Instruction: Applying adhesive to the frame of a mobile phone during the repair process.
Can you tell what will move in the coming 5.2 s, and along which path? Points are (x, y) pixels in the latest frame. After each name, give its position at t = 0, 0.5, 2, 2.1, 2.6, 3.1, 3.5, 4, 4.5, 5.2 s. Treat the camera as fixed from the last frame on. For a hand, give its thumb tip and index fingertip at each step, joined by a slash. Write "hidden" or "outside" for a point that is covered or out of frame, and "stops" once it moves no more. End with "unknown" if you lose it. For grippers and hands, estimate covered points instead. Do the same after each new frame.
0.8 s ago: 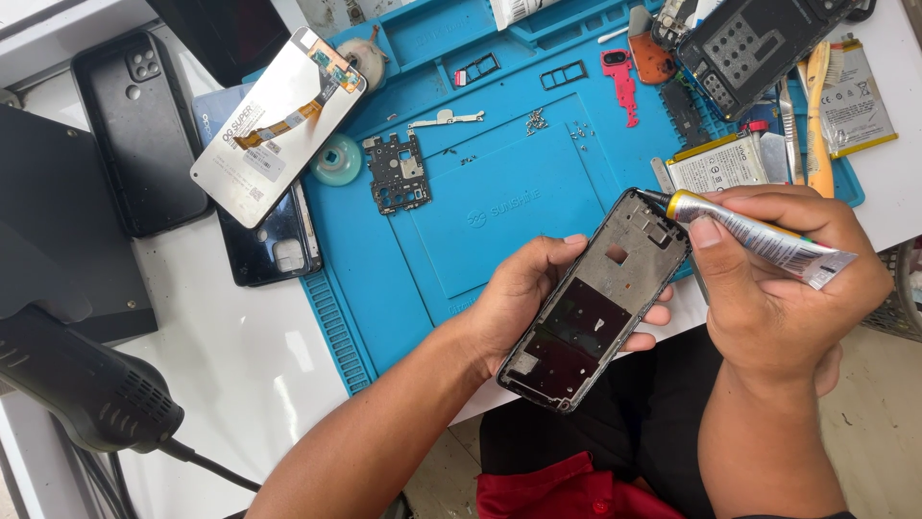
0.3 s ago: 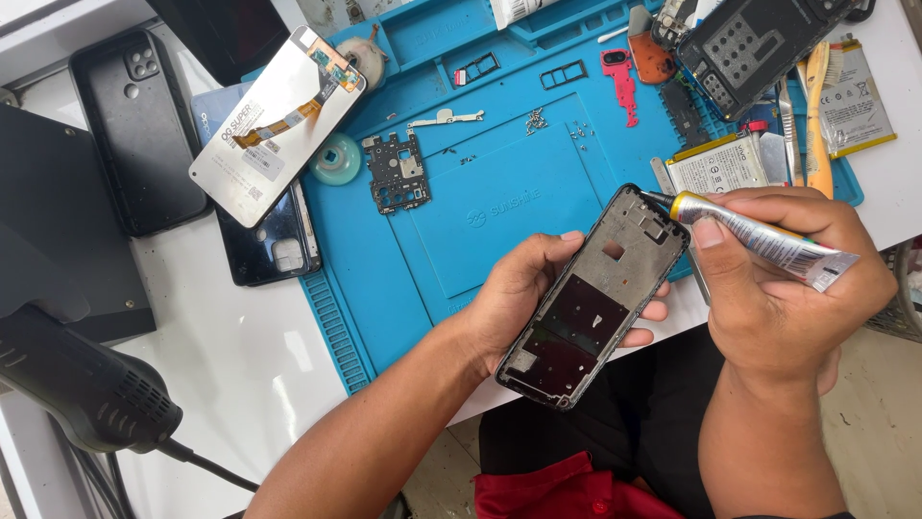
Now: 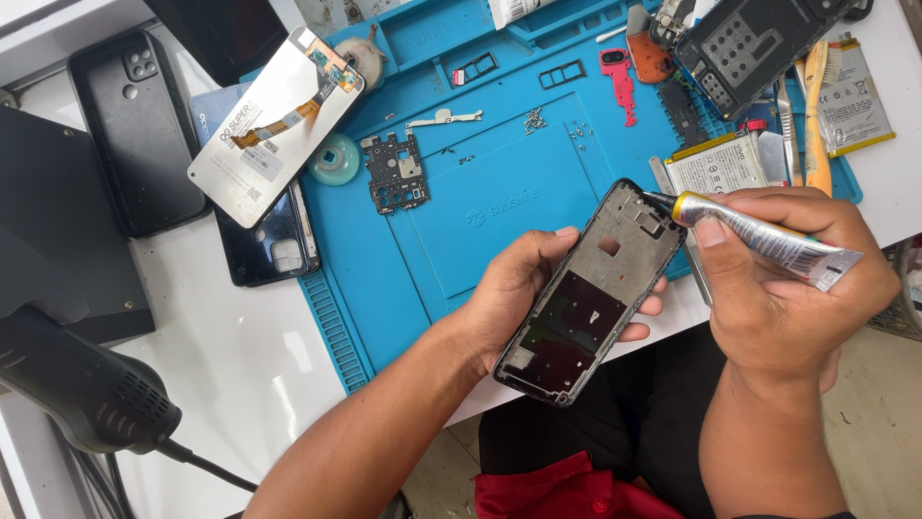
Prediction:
silver glue tube with yellow collar: (758, 236) (772, 240) (747, 233) (747, 234) (756, 234) (759, 236) (765, 235) (773, 236) (780, 238) (791, 237)
left hand: (577, 232)/(655, 240) (578, 225)/(656, 243) (571, 217)/(650, 230) (571, 218)/(649, 231) (569, 217)/(650, 236) stops
right hand: (708, 217)/(744, 207) (722, 217)/(761, 209) (698, 215)/(730, 210) (697, 215)/(732, 210) (704, 215)/(741, 213) (705, 215)/(742, 218) (710, 214)/(748, 216) (722, 215)/(755, 215) (724, 214)/(760, 216) (728, 217)/(771, 221)

